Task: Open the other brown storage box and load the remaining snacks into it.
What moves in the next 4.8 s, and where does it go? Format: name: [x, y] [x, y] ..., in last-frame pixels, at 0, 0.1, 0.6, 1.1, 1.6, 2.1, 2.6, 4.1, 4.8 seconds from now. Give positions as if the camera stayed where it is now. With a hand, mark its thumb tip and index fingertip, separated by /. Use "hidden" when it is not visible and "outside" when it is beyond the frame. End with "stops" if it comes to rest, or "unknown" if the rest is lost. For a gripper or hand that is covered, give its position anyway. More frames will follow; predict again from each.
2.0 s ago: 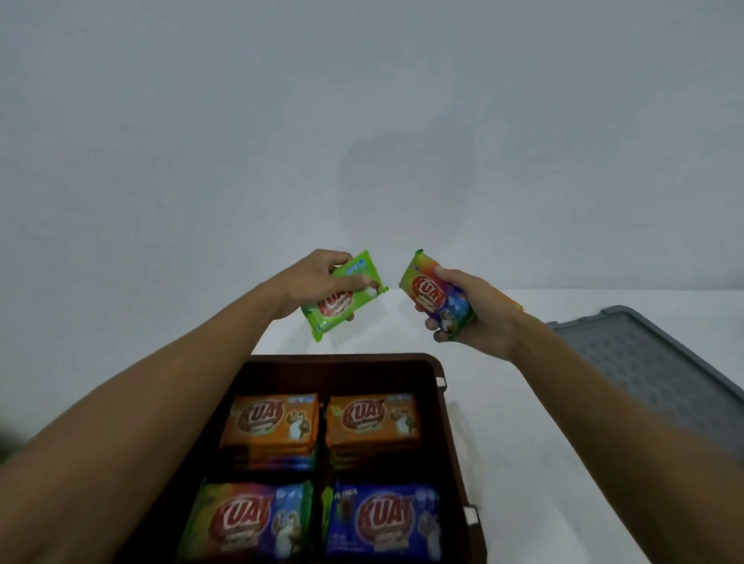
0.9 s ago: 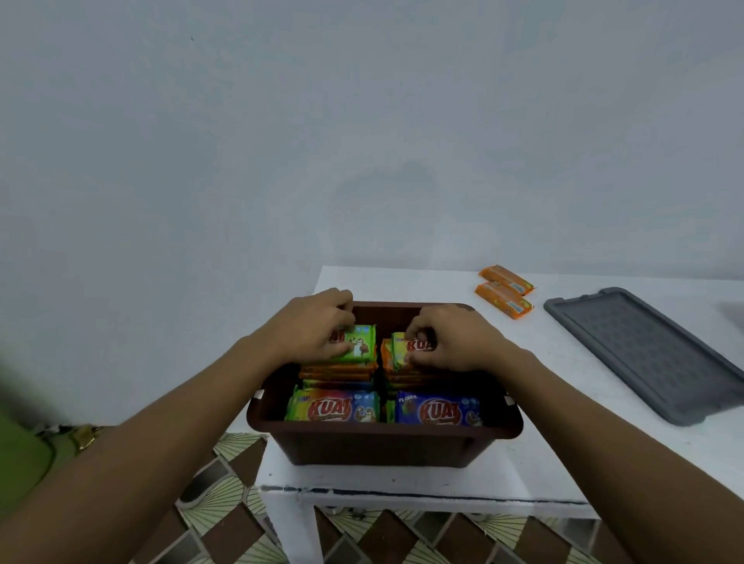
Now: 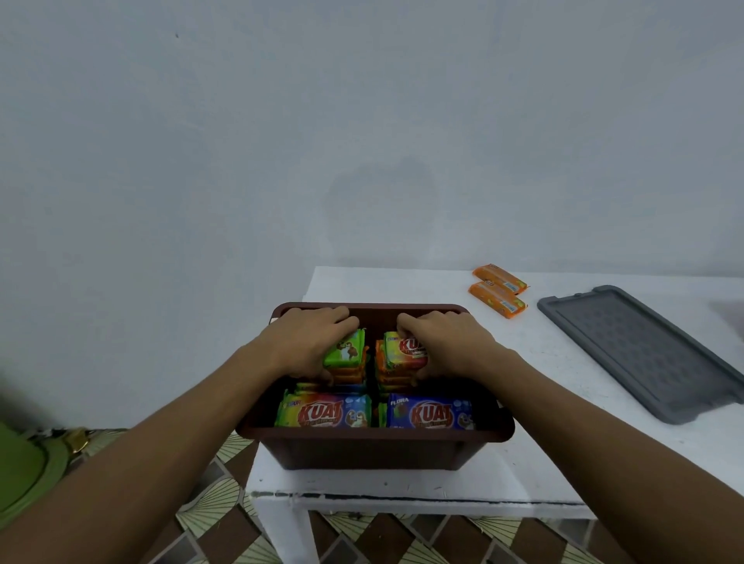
orange snack packet: [498, 299] [498, 299] [498, 299] [498, 299] [512, 301] [474, 283] [443, 258] [316, 403] [405, 393]
orange snack packet: [500, 278] [500, 278] [500, 278] [500, 278] [500, 278] [494, 280] [504, 277] [418, 409] [513, 402]
brown storage box: [375, 395] [375, 395] [375, 395] [375, 395] [375, 395] [375, 395] [375, 395] [375, 395] [459, 385]
left hand: [335, 384]/[353, 327] [333, 384]/[352, 326] [372, 338]/[353, 331] [499, 291]/[494, 287] [532, 318]/[499, 286] [473, 261]/[478, 265] [431, 237]/[429, 238] [339, 370]/[340, 379] [420, 353]/[418, 366]
right hand: [410, 378]/[405, 335] [411, 374]/[404, 333] [446, 310]/[458, 317] [545, 323]/[540, 315] [566, 292]/[552, 291] [498, 295]/[502, 273] [505, 270]/[499, 269] [384, 385]/[378, 396] [468, 375]/[472, 394]

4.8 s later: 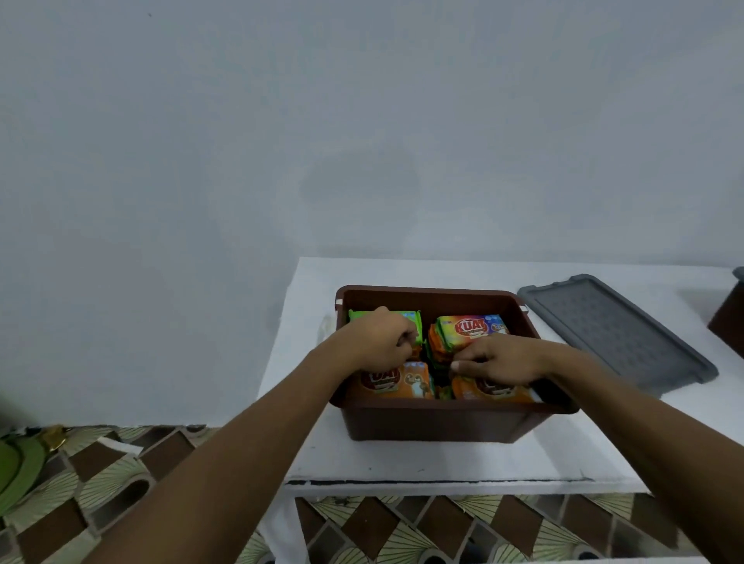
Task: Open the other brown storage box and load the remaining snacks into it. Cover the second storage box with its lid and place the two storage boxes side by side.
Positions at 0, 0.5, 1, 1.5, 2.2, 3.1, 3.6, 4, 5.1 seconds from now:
green snack packet: [395, 324] [395, 324] [411, 326] [428, 314] [476, 318] [476, 318] [476, 318] hidden hidden
orange snack packet: [389, 381] [399, 375] [409, 364] [409, 364] [409, 364] [409, 364] [409, 364] hidden hidden
orange snack packet: [493, 387] [495, 391] [503, 371] [503, 371] [503, 371] [503, 371] [503, 371] hidden hidden
brown storage box: [442, 372] [443, 370] [442, 371] [452, 356] [474, 362] [474, 362] [474, 362] [474, 362] [471, 376]
gray box lid: [616, 333] [616, 333] [616, 333] [616, 333] [621, 346] [621, 377] [528, 299] [442, 321] [459, 318]
left hand: [404, 342]/[402, 354] [410, 329]/[411, 343] [410, 347]/[410, 321] [417, 342]/[413, 312] [621, 311]/[609, 308] [621, 329]/[590, 301] [501, 256]/[483, 249] [389, 297]/[372, 290] [380, 295]/[378, 282]
right hand: [450, 363]/[455, 381] [446, 366]/[450, 382] [478, 346]/[484, 328] [488, 342]/[492, 319] [654, 400]/[632, 375] outside [654, 314]/[653, 290] [539, 313]/[545, 289] [540, 307]/[550, 299]

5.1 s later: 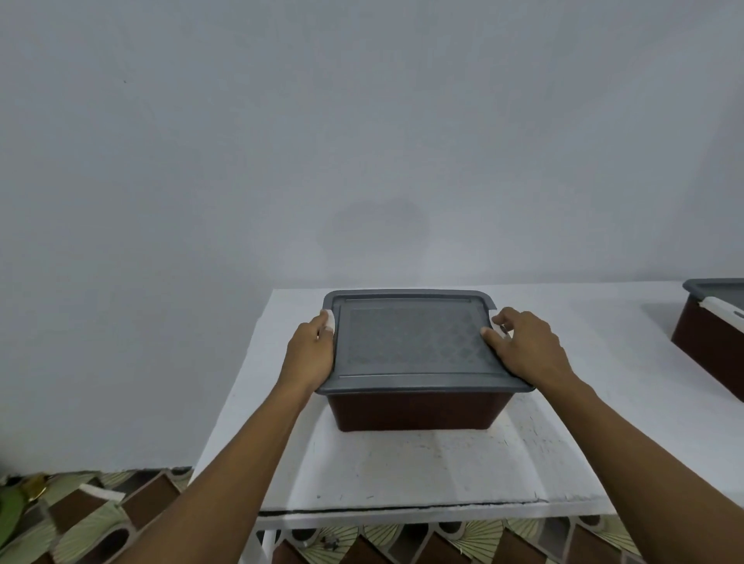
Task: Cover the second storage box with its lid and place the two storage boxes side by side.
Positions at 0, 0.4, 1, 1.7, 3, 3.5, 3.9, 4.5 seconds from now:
brown storage box: [418, 398] [416, 397] [421, 397] [472, 317] [464, 296] stops
gray box lid: [416, 341] [415, 341] [420, 336] [472, 271] [461, 260] stops
brown storage box with gray lid: [715, 333] [715, 333] [715, 333] [715, 333] [715, 333] outside [695, 351] [621, 344]
left hand: [326, 321]/[328, 309] [367, 318]/[339, 290] [363, 317]/[343, 298] [445, 262]/[430, 276] [526, 279]/[520, 271] outside/[713, 305] [710, 316]/[674, 305] [609, 311]/[617, 317]
right hand: [484, 326]/[495, 318] [457, 326]/[476, 298] [481, 328]/[481, 324] [532, 266]/[529, 272] [668, 291]/[660, 283] outside outside outside

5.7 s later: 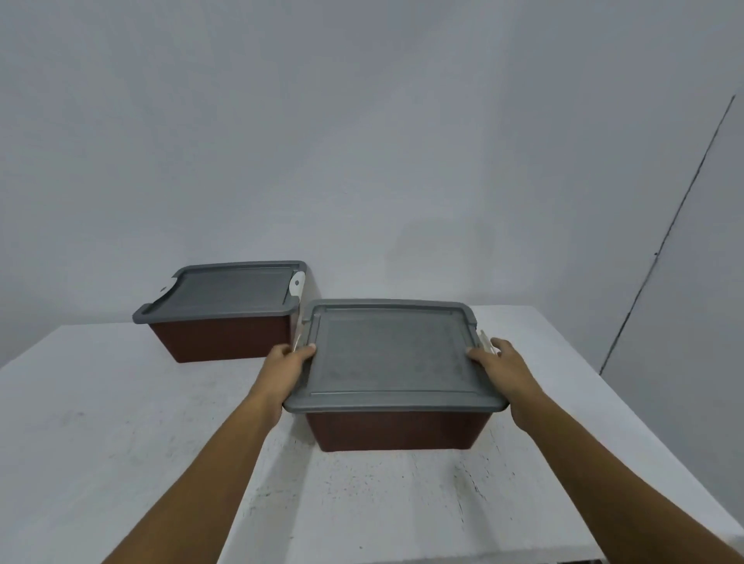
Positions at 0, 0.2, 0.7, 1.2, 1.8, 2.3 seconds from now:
brown storage box with gray lid: [395, 372] [397, 376] [398, 377] [378, 326] [369, 297] [364, 296]
left hand: [310, 340]/[304, 348] [319, 352]/[317, 352] [347, 355]/[313, 330] [320, 299]/[312, 303] [324, 275]/[307, 291] [299, 342]/[295, 306]
right hand: [472, 345]/[490, 337] [476, 351]/[483, 345] [454, 350]/[470, 342] [441, 302]/[438, 308] [429, 275]/[430, 288] [340, 339]/[365, 306]

